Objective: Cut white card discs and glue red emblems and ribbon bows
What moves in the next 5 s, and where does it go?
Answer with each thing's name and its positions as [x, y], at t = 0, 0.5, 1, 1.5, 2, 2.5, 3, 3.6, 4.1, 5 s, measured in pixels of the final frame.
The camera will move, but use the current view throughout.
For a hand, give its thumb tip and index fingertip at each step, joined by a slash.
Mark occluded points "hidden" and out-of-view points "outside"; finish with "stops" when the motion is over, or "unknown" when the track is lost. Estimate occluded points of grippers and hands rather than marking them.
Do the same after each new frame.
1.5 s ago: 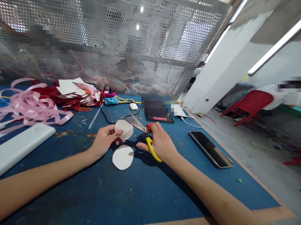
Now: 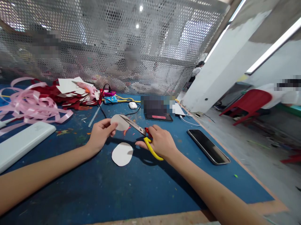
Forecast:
scissors with red and yellow handles: [145, 134] [146, 134] [143, 132] [144, 135] [143, 136] [146, 133] [143, 134] [159, 123] [164, 121] [165, 120]
smaller white card disc: [120, 122] [119, 121] [125, 130] [125, 129] [120, 127] [122, 126] [122, 127] [116, 123] [112, 123] [112, 123]
left hand: [118, 123]/[117, 126] [117, 122]/[116, 123] [123, 128]/[122, 130] [122, 128]/[121, 130] [119, 124]/[119, 126] [122, 126]/[118, 124] [124, 130]/[117, 125] [115, 124]/[119, 116] [131, 128]/[128, 130] unknown
right hand: [135, 140]/[148, 135] [135, 141]/[147, 134] [135, 142]/[144, 130] [134, 143]/[145, 135] [134, 143]/[146, 138] [134, 140]/[146, 136] [134, 142]/[143, 131] [149, 125]/[156, 124] [156, 120]/[160, 122] [158, 119]/[160, 120]

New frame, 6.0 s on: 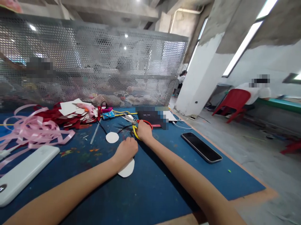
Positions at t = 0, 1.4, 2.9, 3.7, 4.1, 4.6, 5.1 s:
scissors with red and yellow handles: [136, 126] [138, 127] [136, 129] [136, 127] [140, 124] [144, 121] [142, 138]
left hand: [131, 145]/[132, 146] [133, 143]/[133, 143] [127, 132]/[127, 133] [131, 132]/[131, 132] [150, 148]/[150, 148] [118, 137]/[116, 132] [118, 137]/[112, 133]
right hand: [136, 128]/[139, 124] [138, 129]/[141, 127] [137, 132]/[139, 128] [132, 133]/[132, 131] unknown

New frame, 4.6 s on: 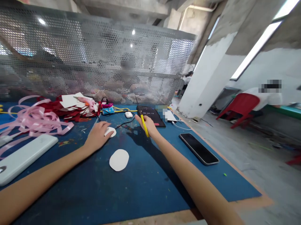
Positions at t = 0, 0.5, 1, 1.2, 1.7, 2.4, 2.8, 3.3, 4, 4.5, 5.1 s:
scissors with red and yellow handles: [142, 118] [138, 134] [134, 141] [134, 141] [135, 139] [133, 139] [133, 140] [134, 140] [135, 139] [132, 139] [132, 141]
left hand: [115, 132]/[114, 127] [114, 131]/[110, 127] [117, 136]/[111, 134] [116, 135]/[112, 133] [113, 133]/[113, 130] [117, 137]/[114, 138] [116, 136]/[114, 137] [114, 135]/[114, 136] [111, 129]/[111, 126] [115, 135]/[110, 136] [115, 135]/[112, 135]
right hand: [135, 117]/[140, 122] [131, 138]/[139, 136] [126, 145]/[135, 141] [126, 145]/[136, 142] [127, 144]/[139, 143] [125, 146]/[134, 140] [124, 148]/[134, 141] [124, 147]/[136, 142] [125, 145]/[136, 142] [125, 145]/[134, 139] [124, 147]/[134, 141]

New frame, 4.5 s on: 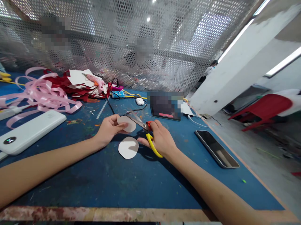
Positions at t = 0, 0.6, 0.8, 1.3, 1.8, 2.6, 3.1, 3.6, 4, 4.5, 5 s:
scissors with red and yellow handles: [146, 129] [146, 131] [146, 132] [146, 129] [146, 131] [146, 129] [148, 127] [156, 121] stops
smaller white card disc: [127, 124] [127, 124] [126, 124] [126, 122] [128, 125] [125, 124] [125, 122] [123, 118] [115, 122] stops
left hand: [129, 123]/[122, 123] [129, 123]/[125, 123] [129, 122]/[126, 121] [129, 122]/[127, 121] [129, 123]/[127, 124] [130, 122]/[127, 121] [127, 119]/[126, 118] [126, 123]/[125, 121] [130, 124]/[128, 124] [135, 127]/[133, 128] [134, 127]/[132, 128]
right hand: [138, 136]/[147, 130] [136, 137]/[147, 132] [136, 137]/[148, 133] [136, 137]/[146, 129] [137, 136]/[148, 132] [136, 138]/[146, 129] [140, 131]/[149, 128] [150, 123]/[158, 123] stops

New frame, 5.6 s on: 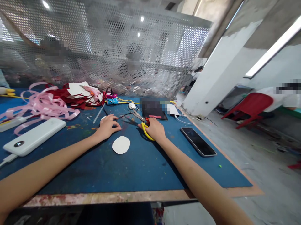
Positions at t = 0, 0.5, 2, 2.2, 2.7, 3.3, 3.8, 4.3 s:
left hand: [120, 127]/[119, 129] [171, 197]/[171, 201] [121, 115]/[120, 116] [121, 115]/[121, 117] [119, 114]/[118, 116] [189, 209]/[186, 212] [117, 129]/[119, 130] [104, 120]/[101, 119]
right hand: [139, 124]/[147, 123] [140, 124]/[147, 123] [140, 125]/[147, 122] [139, 125]/[147, 122] [139, 125]/[147, 124] [140, 126]/[147, 123] [141, 127]/[147, 124] [144, 129]/[146, 124]

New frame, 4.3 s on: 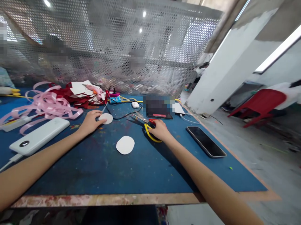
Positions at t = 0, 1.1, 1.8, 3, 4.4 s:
scissors with red and yellow handles: [148, 124] [147, 125] [147, 125] [145, 125] [137, 134]
smaller white card disc: [106, 119] [122, 136] [127, 130] [121, 126] [118, 127]
larger white card disc: [125, 145] [125, 145] [129, 131] [116, 138] [121, 128]
left hand: [107, 119]/[104, 118] [126, 138]/[121, 133] [122, 129]/[127, 126] [118, 127]/[116, 134] [121, 128]/[117, 129]
right hand: [149, 129]/[151, 124] [128, 138]/[131, 139] [132, 132]/[136, 138] [147, 131]/[150, 124] [132, 137]/[140, 135]

